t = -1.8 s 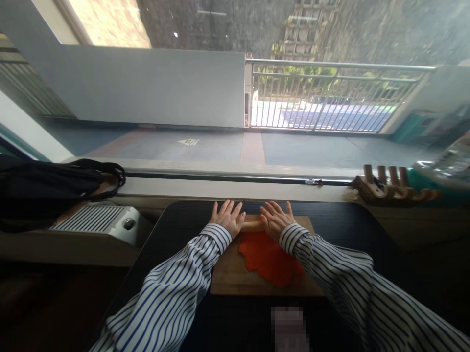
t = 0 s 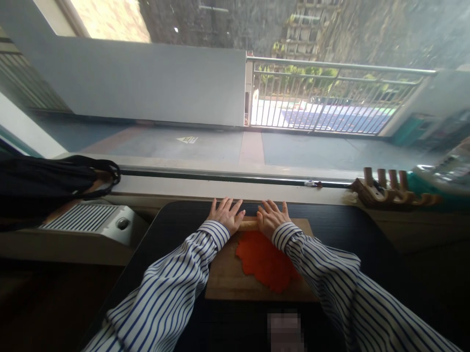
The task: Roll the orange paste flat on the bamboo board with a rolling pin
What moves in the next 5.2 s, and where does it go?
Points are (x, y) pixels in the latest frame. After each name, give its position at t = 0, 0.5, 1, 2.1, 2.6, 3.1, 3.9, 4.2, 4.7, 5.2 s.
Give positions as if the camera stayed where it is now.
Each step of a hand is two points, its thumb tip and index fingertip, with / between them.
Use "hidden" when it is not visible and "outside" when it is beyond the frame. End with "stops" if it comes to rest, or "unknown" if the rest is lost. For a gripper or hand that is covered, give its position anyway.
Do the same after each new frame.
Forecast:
wooden rolling pin: (250, 224) (251, 233) (249, 224) (253, 252) (253, 260) (250, 251) (254, 265) (254, 251) (256, 263) (256, 254)
left hand: (244, 211)/(242, 200) (245, 226)/(240, 211) (243, 213)/(240, 202) (243, 262)/(238, 239) (238, 270)/(239, 254) (233, 237)/(224, 227) (239, 259)/(231, 238) (237, 236)/(233, 222) (239, 254)/(234, 235) (240, 243)/(235, 227)
right hand: (258, 212)/(257, 206) (257, 229)/(257, 214) (256, 213)/(256, 206) (262, 277)/(262, 246) (272, 264)/(266, 243) (263, 233)/(262, 220) (268, 252)/(267, 231) (264, 229)/(263, 215) (267, 250)/(267, 230) (266, 239)/(265, 224)

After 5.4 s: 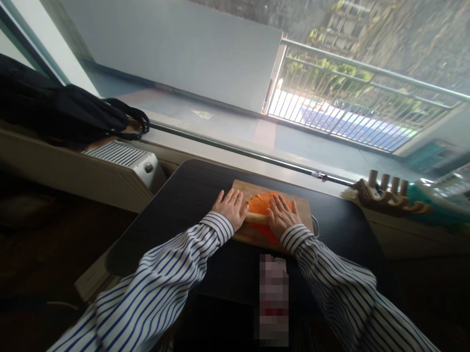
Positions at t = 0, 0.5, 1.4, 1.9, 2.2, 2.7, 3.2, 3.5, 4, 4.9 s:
wooden rolling pin: (258, 219) (257, 218) (264, 227) (264, 220) (262, 226) (262, 222) (261, 223) (260, 221) (259, 227) (261, 216)
left hand: (247, 206)/(243, 193) (248, 206)/(244, 195) (249, 226)/(251, 214) (254, 211)/(251, 199) (252, 227)/(251, 209) (253, 223)/(250, 205) (253, 220)/(250, 203) (253, 219)/(248, 202) unknown
right hand: (269, 210)/(270, 199) (268, 209)/(269, 199) (281, 232)/(276, 224) (277, 212)/(275, 204) (278, 229)/(277, 211) (277, 225)/(276, 209) (275, 225)/(274, 208) (274, 223)/(273, 206) (272, 233)/(273, 213) (274, 208)/(274, 197)

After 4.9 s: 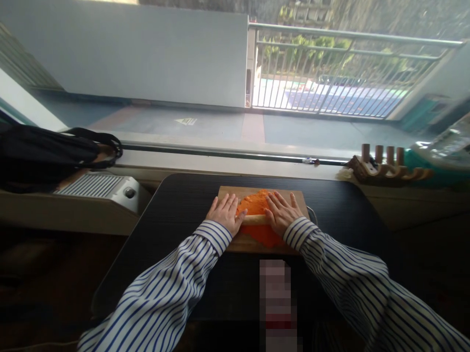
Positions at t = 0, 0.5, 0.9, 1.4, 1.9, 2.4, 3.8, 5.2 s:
wooden rolling pin: (255, 220) (254, 211) (257, 218) (255, 205) (257, 211) (255, 206) (258, 219) (257, 227)
left hand: (245, 210)/(239, 198) (244, 195)/(238, 185) (247, 207)/(241, 194) (246, 182)/(238, 175) (248, 196)/(240, 184) (247, 186)/(238, 178) (251, 209)/(241, 194) (250, 227)/(239, 207)
right hand: (266, 209)/(266, 197) (265, 193)/(265, 185) (268, 208)/(268, 195) (266, 181)/(267, 175) (268, 194)/(267, 184) (266, 186)/(266, 179) (270, 213)/(272, 198) (271, 232)/(273, 212)

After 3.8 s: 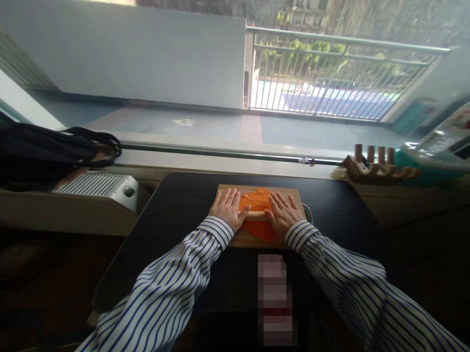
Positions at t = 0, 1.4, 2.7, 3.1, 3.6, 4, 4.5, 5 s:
wooden rolling pin: (256, 216) (255, 223) (255, 230) (260, 233) (261, 249) (260, 246) (261, 245) (261, 240)
left hand: (248, 207)/(239, 192) (248, 224)/(237, 205) (226, 236)/(234, 224) (233, 240)/(240, 227) (234, 250)/(241, 237) (233, 247)/(241, 233) (237, 244)/(242, 230) (239, 243)/(241, 226)
right hand: (267, 210)/(269, 196) (268, 228)/(270, 210) (285, 234)/(274, 225) (292, 236)/(280, 226) (296, 259)/(286, 247) (295, 255)/(285, 244) (291, 254)/(284, 242) (289, 246)/(284, 236)

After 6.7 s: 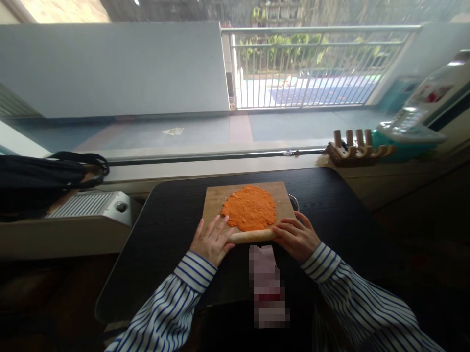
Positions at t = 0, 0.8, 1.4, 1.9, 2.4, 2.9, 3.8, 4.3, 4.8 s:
wooden rolling pin: (253, 236) (259, 217) (260, 223) (257, 214) (261, 224) (260, 227) (255, 209) (254, 209) (254, 215)
left hand: (231, 244)/(234, 231) (247, 221)/(243, 209) (251, 220)/(245, 204) (246, 203)/(241, 191) (254, 223)/(249, 206) (247, 233)/(252, 222) (247, 204)/(240, 192) (245, 200)/(238, 190) (248, 213)/(241, 198)
right hand: (276, 238)/(272, 232) (273, 206)/(271, 208) (272, 207)/(269, 196) (266, 192)/(264, 183) (273, 209)/(271, 198) (274, 218)/(274, 208) (265, 190)/(261, 184) (264, 189)/(261, 181) (267, 199)/(265, 189)

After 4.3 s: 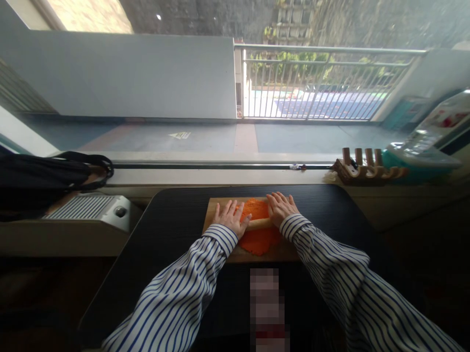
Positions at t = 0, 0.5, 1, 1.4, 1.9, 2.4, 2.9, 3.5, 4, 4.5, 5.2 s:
wooden rolling pin: (258, 224) (258, 232) (254, 219) (255, 220) (258, 232) (257, 223) (253, 219) (258, 228) (259, 234) (245, 234) (242, 220)
left hand: (250, 215)/(243, 202) (252, 230)/(245, 211) (246, 204)/(239, 193) (247, 207)/(240, 195) (252, 232)/(246, 212) (248, 213)/(241, 200) (245, 203)/(239, 193) (251, 226)/(244, 210) (243, 240)/(246, 228) (229, 242)/(230, 226) (232, 212)/(227, 202)
right hand: (269, 204)/(266, 195) (272, 215)/(270, 204) (267, 196)/(265, 186) (267, 198)/(265, 188) (273, 218)/(271, 207) (267, 202)/(266, 193) (264, 195)/(262, 187) (269, 215)/(268, 205) (277, 237)/(275, 224) (261, 234)/(258, 223) (250, 204)/(249, 199)

